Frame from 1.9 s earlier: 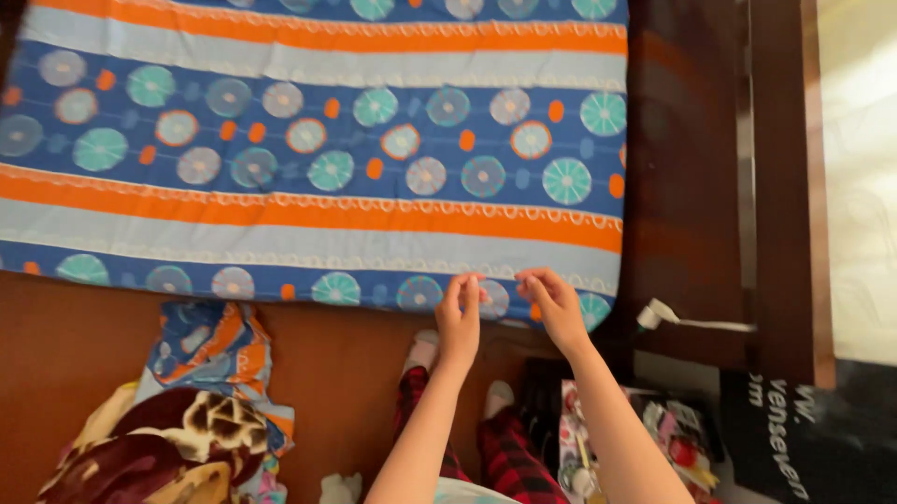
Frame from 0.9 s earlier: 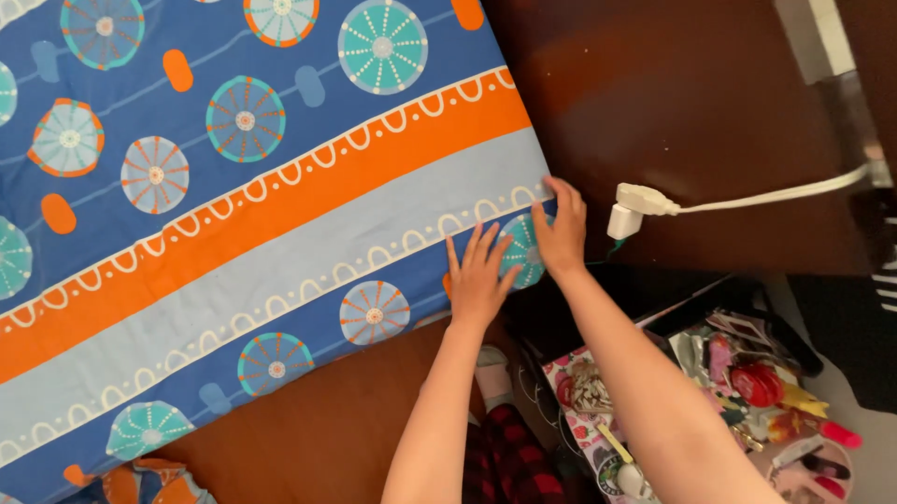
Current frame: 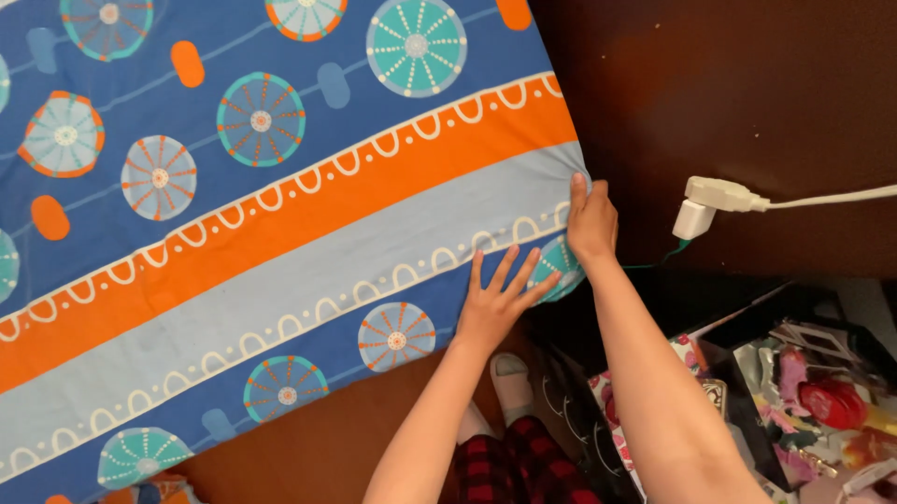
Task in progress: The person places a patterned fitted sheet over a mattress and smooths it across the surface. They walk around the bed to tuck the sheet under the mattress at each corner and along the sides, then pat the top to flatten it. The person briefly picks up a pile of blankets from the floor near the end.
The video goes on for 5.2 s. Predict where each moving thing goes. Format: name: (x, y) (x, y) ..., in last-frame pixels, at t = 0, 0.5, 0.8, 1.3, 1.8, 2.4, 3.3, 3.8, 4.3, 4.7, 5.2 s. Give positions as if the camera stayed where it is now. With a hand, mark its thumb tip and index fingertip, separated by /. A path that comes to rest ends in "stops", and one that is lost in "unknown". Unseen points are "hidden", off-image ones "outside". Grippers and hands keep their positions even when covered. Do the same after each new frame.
blue and orange patterned fitted sheet: (259, 203) (254, 192) (230, 208) (240, 246) (200, 200) (198, 214) (191, 210) (203, 211) (174, 259) (140, 242) (29, 239)
left hand: (536, 289)/(560, 272) (512, 369)/(554, 372) (493, 374)/(544, 366) (484, 368)/(494, 322) (491, 370)/(500, 310) (476, 346)/(479, 301) (487, 364)/(488, 342) (498, 347)/(507, 334) (519, 362)/(514, 334) (527, 394)/(493, 308) (465, 383)/(459, 381)
right hand: (579, 176)/(584, 193) (602, 276)/(600, 293) (590, 286)/(601, 284) (569, 308)/(579, 269) (530, 321)/(527, 282) (522, 310)/(497, 288) (543, 276)/(546, 261) (536, 266)/(530, 258) (541, 303)/(523, 300) (555, 297)/(531, 293) (506, 249)/(541, 229)

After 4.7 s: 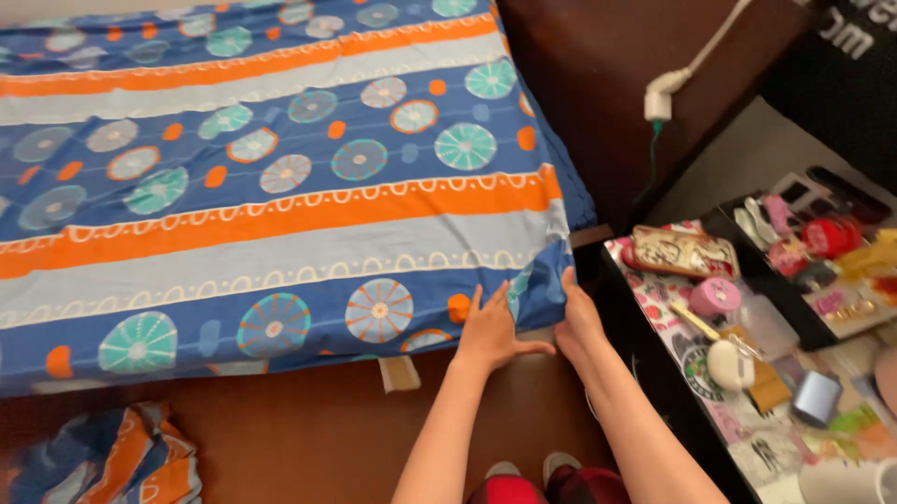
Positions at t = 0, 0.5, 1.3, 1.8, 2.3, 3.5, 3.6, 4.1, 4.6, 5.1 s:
blue and orange patterned fitted sheet: (287, 196) (239, 166) (207, 169) (208, 166) (241, 186) (288, 231) (277, 220) (298, 241) (292, 220) (290, 227)
left hand: (552, 351)/(517, 292) (507, 316)/(507, 297) (370, 256)/(375, 270) (363, 240)/(367, 246) (402, 323)/(407, 331) (411, 353)/(419, 353) (389, 305)/(398, 304) (427, 369)/(433, 374) (401, 300)/(408, 307) (375, 272)/(383, 283)
right hand: (564, 263)/(545, 274) (531, 221)/(548, 229) (503, 182)/(512, 183) (479, 167)/(499, 172) (513, 268)/(523, 275) (518, 295)/(526, 305) (503, 240)/(512, 243) (528, 321)/(536, 331) (517, 248)/(531, 249) (511, 191)/(524, 194)

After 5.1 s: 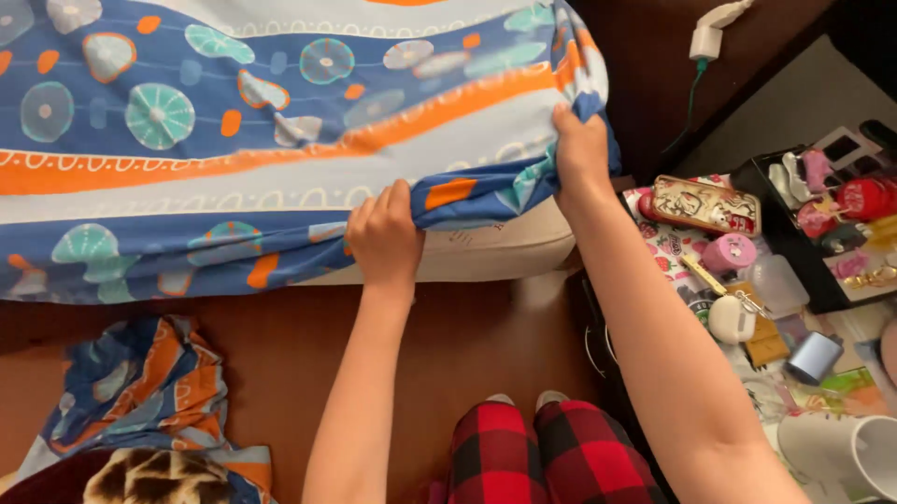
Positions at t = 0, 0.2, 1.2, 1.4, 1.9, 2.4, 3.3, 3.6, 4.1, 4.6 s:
blue and orange patterned fitted sheet: (294, 140) (323, 156) (333, 185) (321, 184) (299, 157) (259, 137) (253, 137) (221, 111) (222, 101) (265, 114)
left hand: (394, 197)/(402, 209) (442, 264)/(446, 275) (513, 236)/(494, 199) (508, 247)/(488, 208) (498, 238)/(480, 199) (495, 241)/(478, 204) (493, 236)/(477, 196) (467, 289)/(476, 229) (440, 257)/(452, 214) (485, 209)/(495, 165)
right hand: (554, 103)/(565, 108) (586, 192)/(591, 198) (589, 281)/(584, 285) (556, 287)/(545, 288) (607, 262)/(621, 248) (512, 220)/(518, 184) (512, 214)/(516, 179) (520, 212)/(520, 178) (495, 233)/(479, 200) (542, 174)/(523, 143)

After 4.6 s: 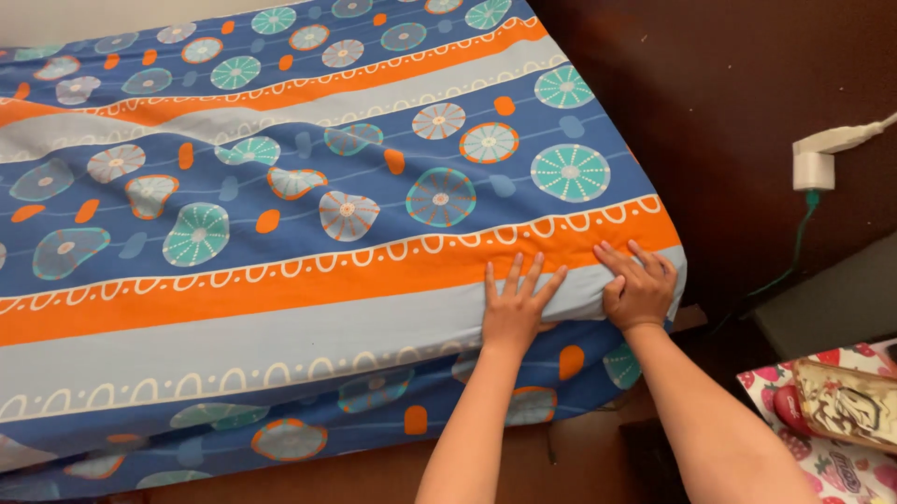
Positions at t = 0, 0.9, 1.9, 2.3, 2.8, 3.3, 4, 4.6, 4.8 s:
blue and orange patterned fitted sheet: (336, 231) (301, 227) (194, 124) stops
left hand: (554, 314)/(568, 269) (432, 341)/(417, 288) (283, 494)/(268, 401) unknown
right hand: (618, 276)/(594, 245) (467, 337)/(473, 277) (642, 419)/(595, 288) unknown

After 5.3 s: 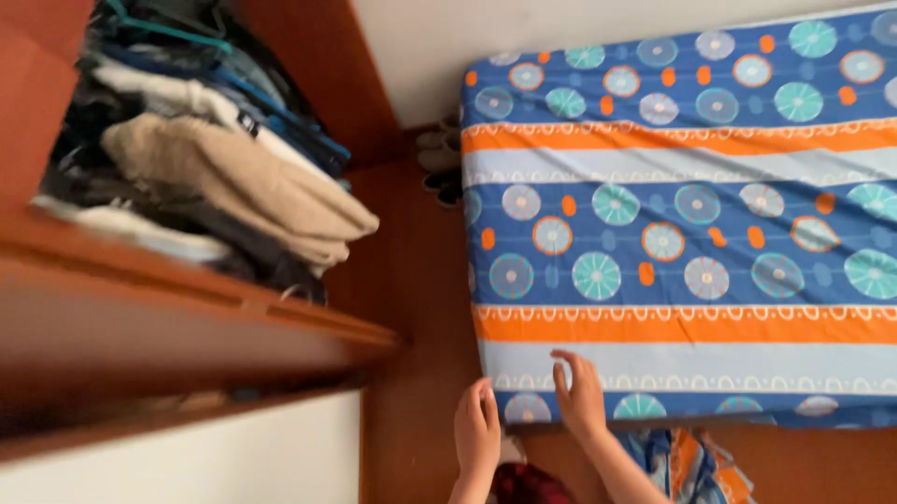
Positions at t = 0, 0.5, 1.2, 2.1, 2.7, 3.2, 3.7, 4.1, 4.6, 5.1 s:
blue and orange patterned fitted sheet: (687, 231) (687, 231) (510, 279) (510, 299) (522, 303) (536, 303) (539, 304) (533, 304) (528, 292) (571, 231)
left hand: (488, 393)/(489, 380) (466, 335)/(453, 314) (441, 304)/(426, 309) (437, 313)/(421, 327) (435, 318)/(435, 331) (435, 317)/(434, 332) (434, 360)/(420, 365) (421, 398)/(423, 403) (440, 394)/(425, 401) (443, 401)/(435, 409)
right hand: (557, 367)/(553, 354) (493, 340)/(503, 321) (477, 341)/(486, 322) (485, 369)/(491, 369) (501, 381)/(514, 377) (572, 353)/(561, 376) (575, 395)/(564, 406) (554, 414)/(549, 426) (512, 372)/(529, 362) (549, 389)/(552, 376)

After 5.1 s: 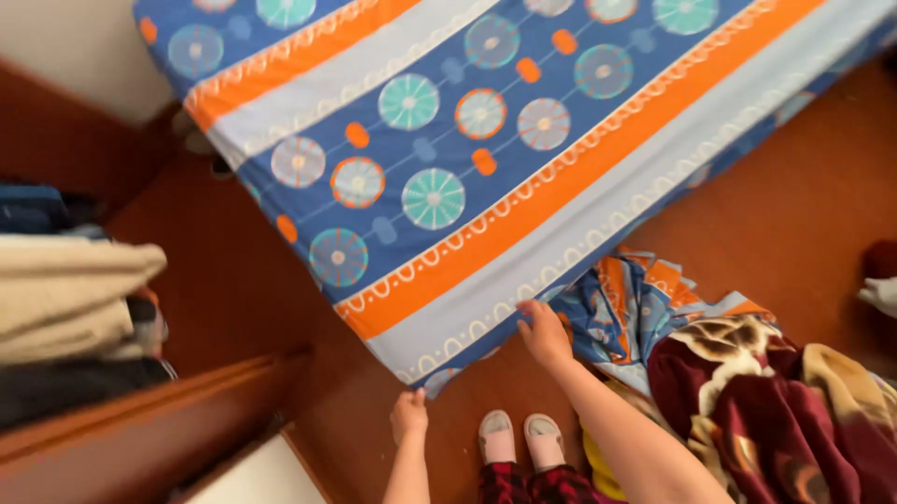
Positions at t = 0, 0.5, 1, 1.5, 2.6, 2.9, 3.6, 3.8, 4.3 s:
blue and orange patterned fitted sheet: (448, 147) (529, 32) (529, 32) (529, 32) (529, 32) (529, 32) (550, 17) (538, 25) outside
left hand: (421, 388)/(419, 399) (525, 367)/(526, 365) (678, 267)/(669, 268) outside outside outside (773, 83)/(736, 64) (756, 66)/(730, 44) (763, 78)/(752, 52)
right hand: (522, 323)/(518, 307) (687, 343)/(689, 340) outside outside outside outside (831, 55)/(823, 14) (813, 31)/outside (820, 15)/outside

